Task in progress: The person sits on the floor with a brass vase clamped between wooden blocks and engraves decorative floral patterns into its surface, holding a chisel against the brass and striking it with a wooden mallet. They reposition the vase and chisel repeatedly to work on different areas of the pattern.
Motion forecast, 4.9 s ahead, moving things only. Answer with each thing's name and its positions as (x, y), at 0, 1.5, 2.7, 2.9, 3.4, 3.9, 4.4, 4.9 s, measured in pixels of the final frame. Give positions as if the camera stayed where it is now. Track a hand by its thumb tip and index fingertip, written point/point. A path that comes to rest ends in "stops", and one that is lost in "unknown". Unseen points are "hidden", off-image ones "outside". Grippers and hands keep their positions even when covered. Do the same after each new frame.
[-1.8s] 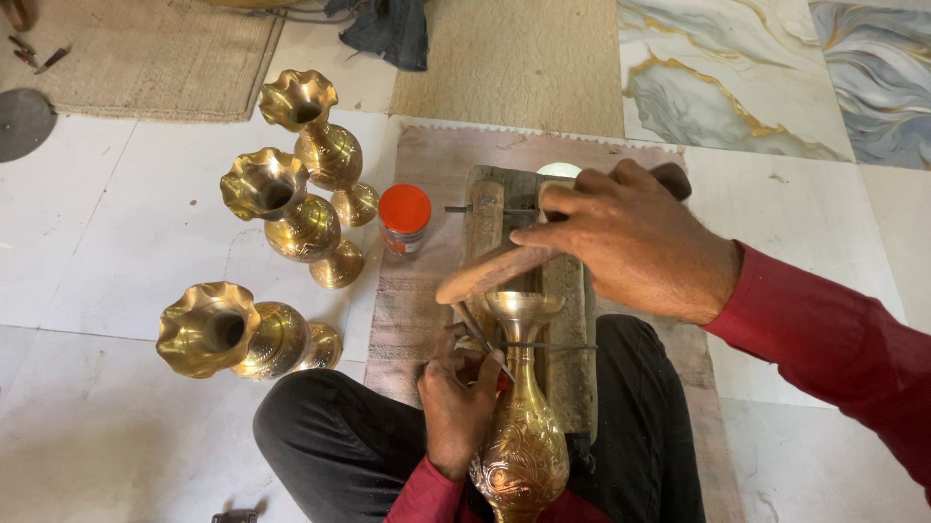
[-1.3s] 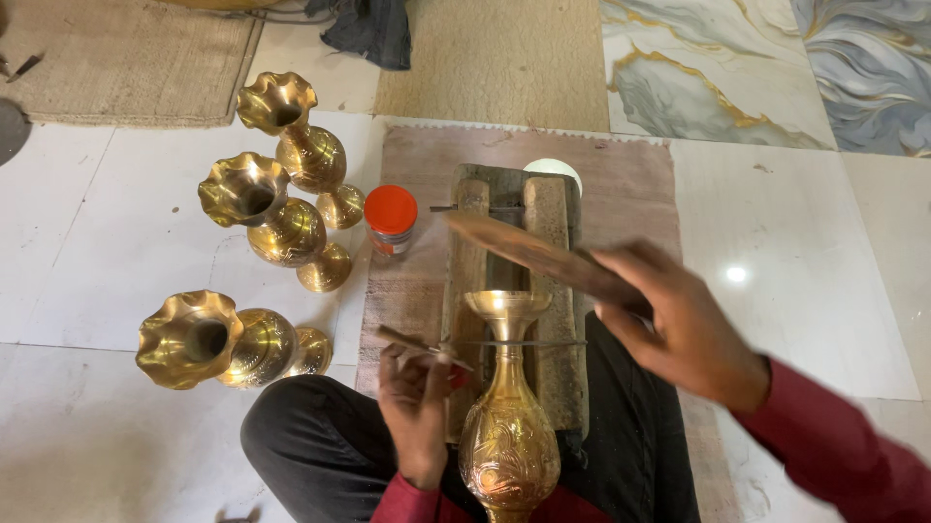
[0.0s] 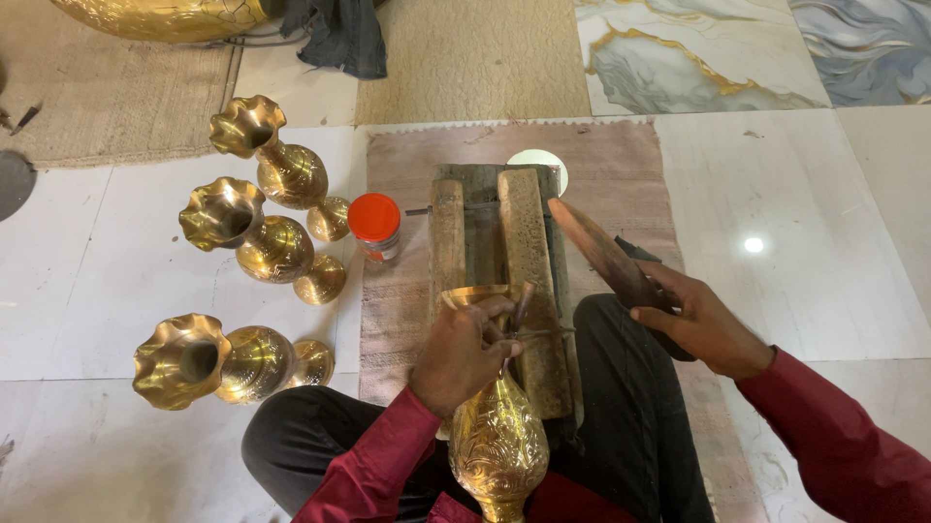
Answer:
wooden mallet stick: (621, 276) (611, 286) (613, 280) (611, 280) (613, 272) (627, 249) (614, 255) (614, 258)
small engraving chisel: (516, 323) (515, 322) (506, 324) (507, 324) (502, 325) (497, 328) stops
left hand: (520, 347)/(515, 306) (517, 350)/(517, 313) (509, 350)/(508, 322) (508, 354)/(509, 322) (508, 351)/(506, 333) (499, 354)/(504, 321) (500, 356)/(505, 322) (491, 354)/(501, 327)
right hand: (634, 315)/(621, 265) (633, 318)/(609, 265) (644, 308)/(616, 261) (640, 305)/(608, 259) (641, 304)/(616, 255) (638, 296)/(633, 244) (632, 302)/(631, 245) (635, 298)/(620, 245)

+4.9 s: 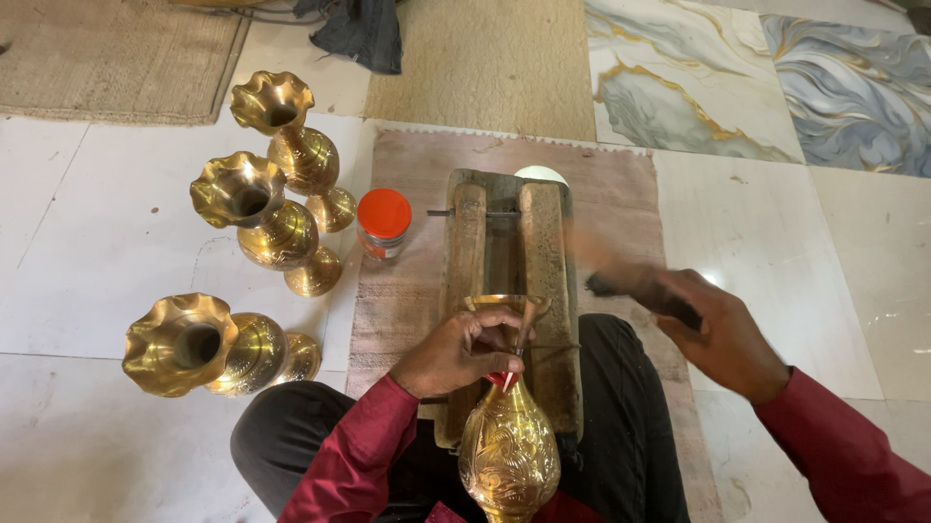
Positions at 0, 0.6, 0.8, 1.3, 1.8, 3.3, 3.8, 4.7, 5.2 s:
wooden mallet stick: (640, 283) (624, 284) (629, 288) (623, 286) (614, 283) (624, 371) (576, 430) (605, 407) (630, 305)
small engraving chisel: (519, 341) (512, 341) (510, 341) (506, 341) (506, 341) (434, 343) (437, 377) (491, 340) (499, 336)
left hand: (521, 367)/(529, 340) (511, 363)/(523, 338) (512, 364)/(520, 336) (507, 365)/(520, 338) (504, 365)/(512, 336) (447, 354)/(431, 326) (454, 384)/(425, 360) (503, 362)/(485, 323) (508, 360)/(485, 318)
right hand: (657, 323)/(648, 271) (661, 316)/(633, 263) (662, 312)/(625, 265) (660, 309)/(628, 262) (653, 311)/(621, 260) (597, 424)/(604, 414) (532, 493)/(555, 456) (606, 446)/(604, 421) (674, 343)/(648, 286)

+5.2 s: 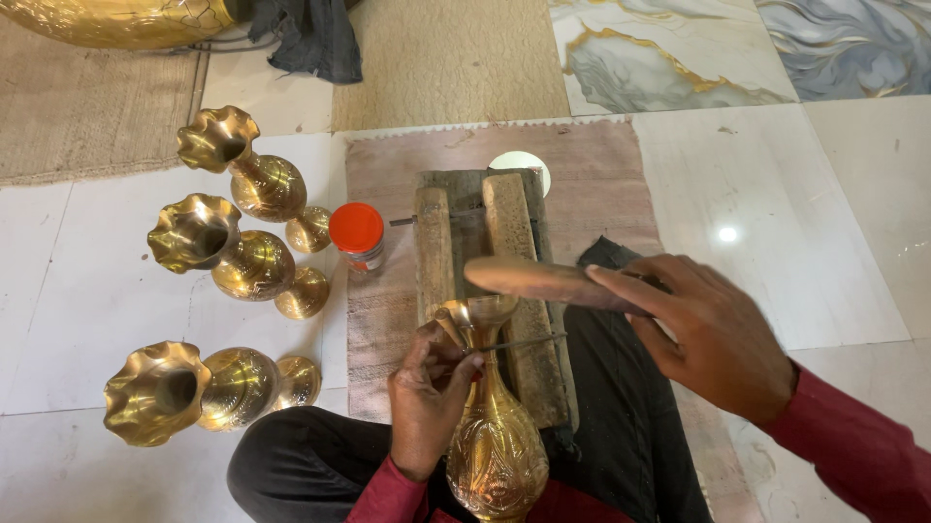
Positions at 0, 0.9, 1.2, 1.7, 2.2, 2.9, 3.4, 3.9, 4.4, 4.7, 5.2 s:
wooden mallet stick: (585, 288) (561, 256) (593, 274) (629, 301) (619, 283) (577, 264) (566, 264) (567, 266) (532, 249) (513, 240) (535, 256)
small engraving chisel: (465, 336) (472, 334) (484, 327) (507, 331) (506, 334) (474, 330) (464, 340) (445, 335) (441, 343) (445, 340) (458, 333)
left hand: (477, 358)/(449, 319) (484, 359)/(466, 319) (488, 349)/(481, 311) (510, 356)/(511, 313) (500, 361)/(508, 315) (484, 356)/(472, 322) (478, 360)/(464, 328) (461, 358)/(438, 311) (461, 361)/(429, 319) (465, 358)/(441, 319) (473, 355)/(458, 314)
right hand: (634, 321)/(599, 266) (619, 293)/(571, 233) (647, 296)/(599, 246) (666, 331)/(636, 281) (642, 325)/(624, 263) (620, 283)/(558, 235) (616, 283)/(539, 243) (610, 288)/(558, 240) (581, 272)/(512, 235) (568, 262)/(498, 222) (597, 270)/(525, 228)

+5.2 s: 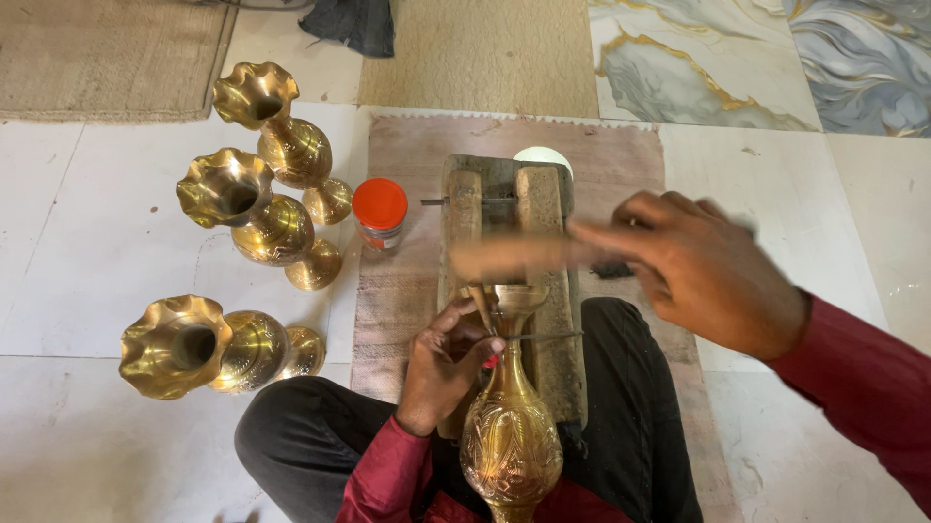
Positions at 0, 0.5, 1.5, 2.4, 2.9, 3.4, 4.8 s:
wooden mallet stick: (582, 250) (655, 281) (574, 247) (553, 245) (612, 271) (681, 302) (669, 323)
small engraving chisel: (486, 320) (511, 318) (493, 320) (469, 330) (520, 325) (540, 335) (539, 339)
left hand: (499, 344)/(487, 301) (507, 347)/(514, 310) (500, 346)/(500, 303) (487, 354)/(463, 321) (518, 349)/(525, 311) (529, 353)/(559, 317) (530, 365)/(551, 315)
right hand: (643, 271)/(577, 220) (687, 311)/(628, 260) (631, 278)/(568, 231) (589, 256)/(509, 227) (643, 321)/(638, 259) (681, 358)/(693, 303) (690, 367)/(690, 304)

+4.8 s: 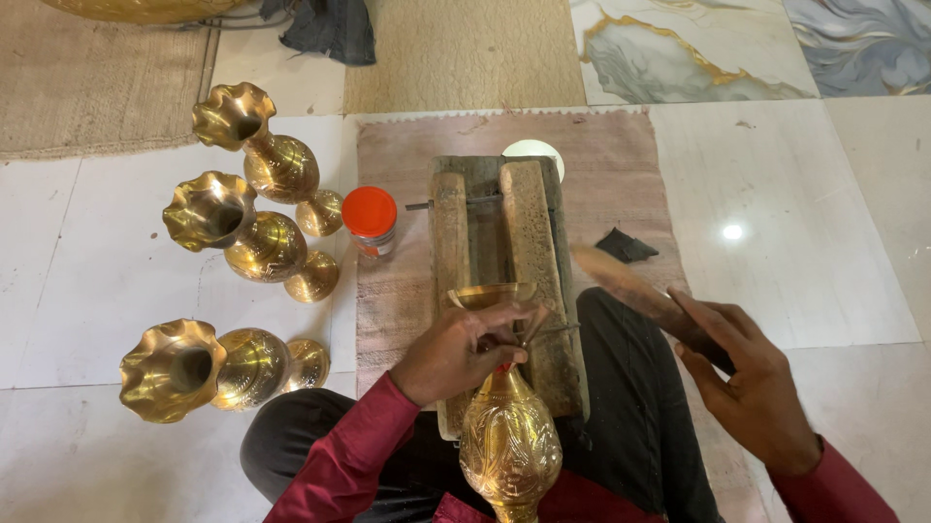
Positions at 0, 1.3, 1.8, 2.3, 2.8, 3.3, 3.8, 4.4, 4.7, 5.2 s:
wooden mallet stick: (658, 308) (651, 318) (625, 274) (629, 267) (633, 267) (642, 284) (640, 267) (624, 259) (619, 279) (620, 277)
right hand: (682, 351)/(676, 287) (675, 363)/(667, 301) (652, 322)/(639, 261) (641, 317)/(629, 261) (652, 312)/(633, 260) (651, 319)/(630, 263) (655, 309)/(650, 254) (643, 310)/(622, 258) (648, 310)/(628, 261) (650, 306)/(633, 252)

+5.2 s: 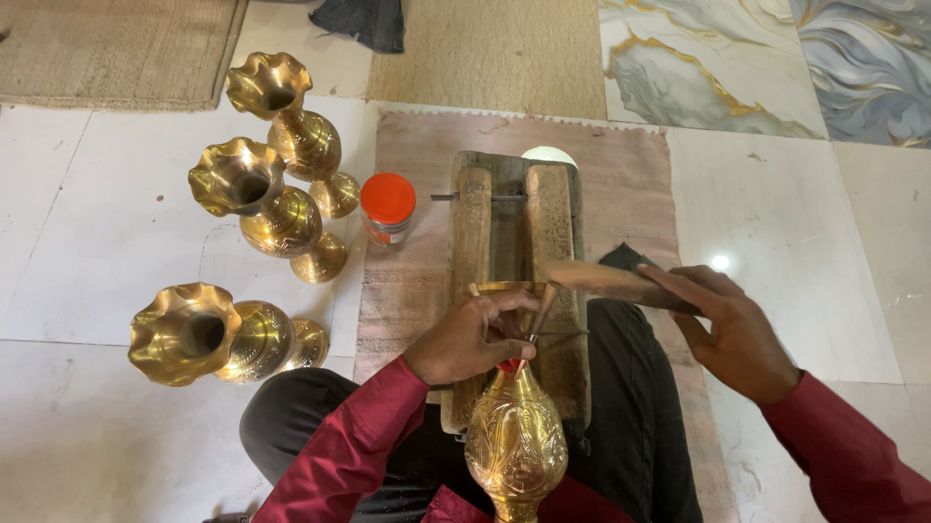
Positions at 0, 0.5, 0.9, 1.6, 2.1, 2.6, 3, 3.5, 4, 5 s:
wooden mallet stick: (640, 289) (635, 287) (654, 282) (648, 269) (649, 265) (645, 256) (641, 248) (643, 238) (633, 271) (629, 392)
small engraving chisel: (537, 323) (536, 325) (534, 325) (529, 323) (522, 325) (518, 326) (517, 326) (510, 328) (507, 314) (457, 326)
left hand: (533, 356)/(542, 308) (532, 357)/(547, 309) (531, 357)/(542, 310) (526, 356)/(536, 310) (517, 353)/(532, 306) (513, 351)/(529, 310) (513, 352)/(528, 308) (512, 352)/(524, 313) (506, 341)/(510, 300) (474, 342)/(445, 300)
right hand: (667, 321)/(655, 266) (671, 319)/(660, 263) (667, 317)/(656, 260) (671, 308)/(647, 253) (671, 301)/(650, 246) (672, 297)/(643, 240) (664, 295)/(654, 233) (660, 291)/(650, 228) (663, 314)/(649, 255) (589, 444)/(590, 434)

